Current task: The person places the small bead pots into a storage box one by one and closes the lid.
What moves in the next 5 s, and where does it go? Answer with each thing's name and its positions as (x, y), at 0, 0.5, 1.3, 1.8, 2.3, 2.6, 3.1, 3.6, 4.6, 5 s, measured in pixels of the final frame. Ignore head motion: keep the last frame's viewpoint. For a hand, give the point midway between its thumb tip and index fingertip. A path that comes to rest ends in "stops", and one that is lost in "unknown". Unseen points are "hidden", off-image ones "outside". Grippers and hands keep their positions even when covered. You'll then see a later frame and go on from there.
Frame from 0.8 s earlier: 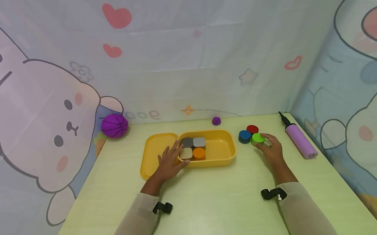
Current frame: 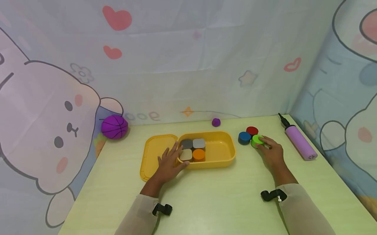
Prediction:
green-lidded bead pot: (257, 141) (259, 137) (232, 135) (220, 139) (216, 142) (214, 144) (211, 145) stops
right hand: (252, 138) (254, 135) (230, 136) (218, 139) (214, 140) (212, 142) (213, 143) (218, 135) (241, 133) (240, 136)

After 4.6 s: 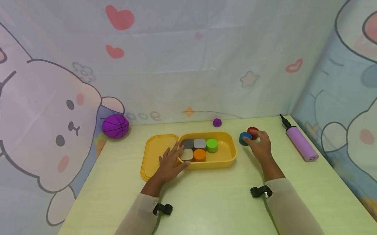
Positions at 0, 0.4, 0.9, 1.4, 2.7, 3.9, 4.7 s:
blue-lidded bead pot: (245, 138) (245, 138) (245, 138) (244, 139) (228, 139) (216, 155) (212, 154)
right hand: (242, 134) (241, 137) (240, 136) (240, 137) (226, 139) (215, 153) (217, 153)

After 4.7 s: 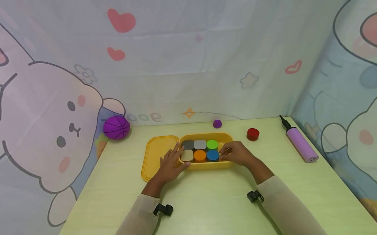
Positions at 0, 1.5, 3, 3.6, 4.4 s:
red-lidded bead pot: (253, 134) (252, 134) (251, 134) (236, 135) (226, 144)
right hand: (217, 154) (246, 134) (248, 132) (234, 134) (222, 144)

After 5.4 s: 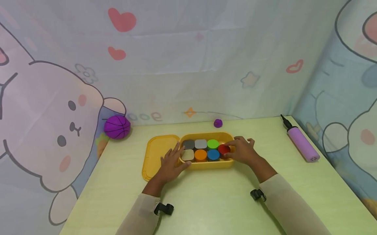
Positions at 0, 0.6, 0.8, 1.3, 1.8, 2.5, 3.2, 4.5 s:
yellow box lid: (160, 157) (160, 157) (160, 157) (160, 157) (160, 157) (163, 157) (161, 157) (184, 133)
right hand: (221, 148) (218, 142) (214, 142) (197, 157) (185, 177) (177, 177) (171, 176) (199, 140)

